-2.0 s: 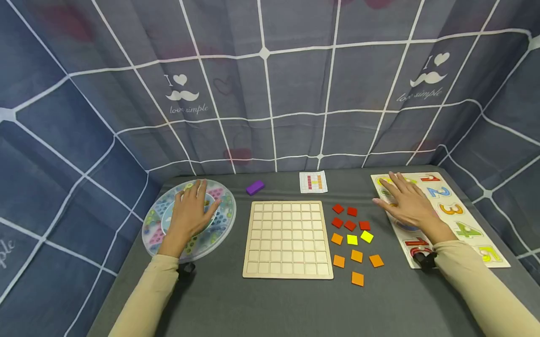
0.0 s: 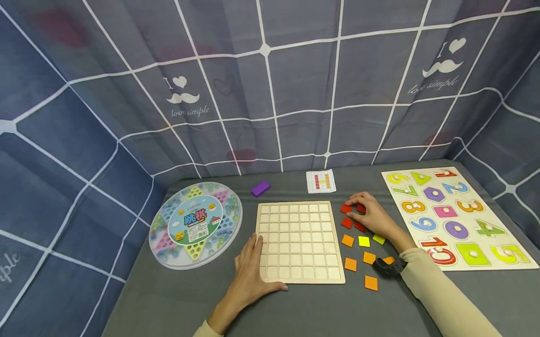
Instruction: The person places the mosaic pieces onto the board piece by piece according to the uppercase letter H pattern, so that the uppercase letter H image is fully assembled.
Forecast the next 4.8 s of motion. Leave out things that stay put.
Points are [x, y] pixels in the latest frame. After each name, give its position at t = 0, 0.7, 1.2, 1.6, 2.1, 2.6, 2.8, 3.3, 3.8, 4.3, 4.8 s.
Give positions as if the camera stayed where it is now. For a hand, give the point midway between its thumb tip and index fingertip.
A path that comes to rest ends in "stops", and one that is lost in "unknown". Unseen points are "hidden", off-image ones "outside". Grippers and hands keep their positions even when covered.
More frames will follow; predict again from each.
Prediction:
red square mosaic tile: [346, 209] [344, 211] [344, 210] [344, 211] [345, 210] [346, 211] [346, 211] [345, 208] [337, 207] [299, 207] [283, 214]
right hand: [346, 211] [344, 214] [344, 214] [345, 213] [345, 212] [346, 211] [346, 211] [346, 207] [339, 207] [301, 207] [284, 215]

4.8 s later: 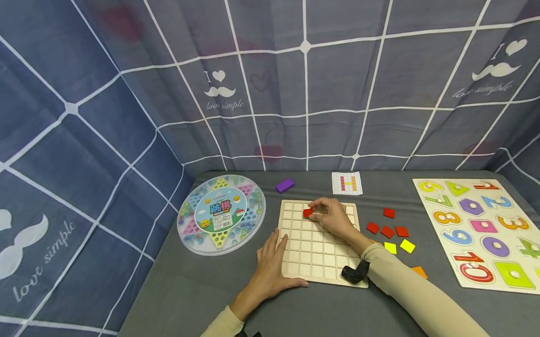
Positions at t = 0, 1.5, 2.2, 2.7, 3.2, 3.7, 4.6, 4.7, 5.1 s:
right hand: [308, 213] [306, 217] [361, 224] [365, 228] stops

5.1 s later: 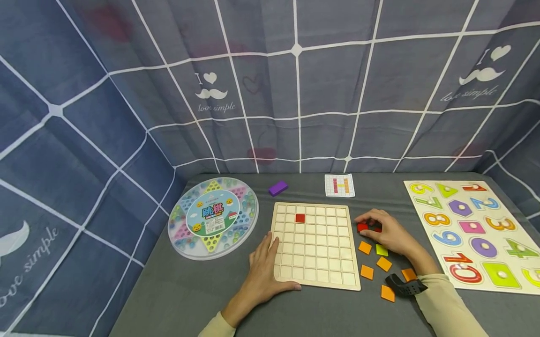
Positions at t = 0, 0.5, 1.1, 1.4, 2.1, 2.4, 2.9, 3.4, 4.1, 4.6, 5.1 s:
red square mosaic tile: [363, 226] [350, 226] [309, 226] [302, 224] [299, 226] stops
right hand: [359, 228] [346, 228] [303, 228] [296, 227] [294, 228] [294, 228] [294, 228] [293, 230] [336, 218] [374, 215] [379, 216]

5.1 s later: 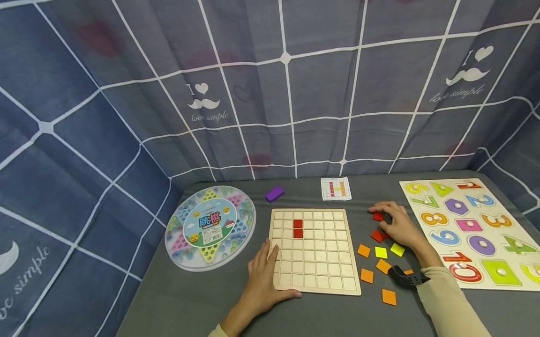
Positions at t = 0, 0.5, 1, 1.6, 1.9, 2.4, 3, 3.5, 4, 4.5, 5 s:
red square mosaic tile: [378, 216] [379, 216] [378, 216] [377, 214] [376, 214] [374, 214] [366, 212] [330, 217] [297, 237] [297, 241] [296, 243]
right hand: [377, 218] [376, 219] [375, 217] [376, 217] [376, 216] [375, 215] [366, 213] [330, 220] [295, 240] [296, 242] [295, 245]

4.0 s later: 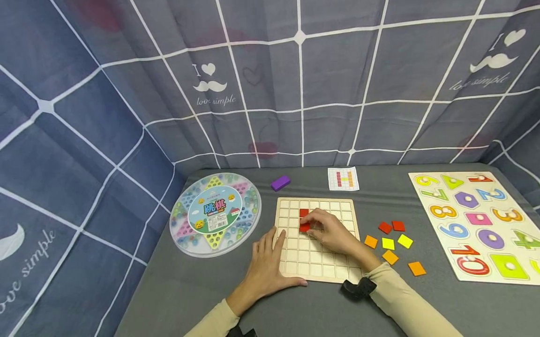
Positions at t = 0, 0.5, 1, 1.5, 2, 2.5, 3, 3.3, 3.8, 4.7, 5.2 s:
right hand: [303, 231] [303, 233] [302, 236] [301, 235] [302, 236] [315, 228] [365, 221] [379, 228] [380, 232] [377, 228] [376, 227]

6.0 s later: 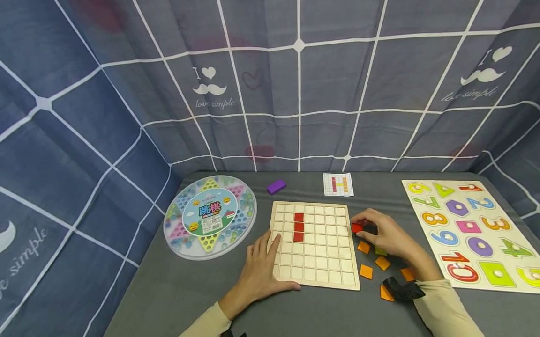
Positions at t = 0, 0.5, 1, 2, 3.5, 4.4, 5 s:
red square mosaic tile: [357, 227] [315, 234] [299, 246] stops
right hand: [354, 231] [313, 237] [296, 249] [294, 251] [294, 251] [317, 238] [373, 225]

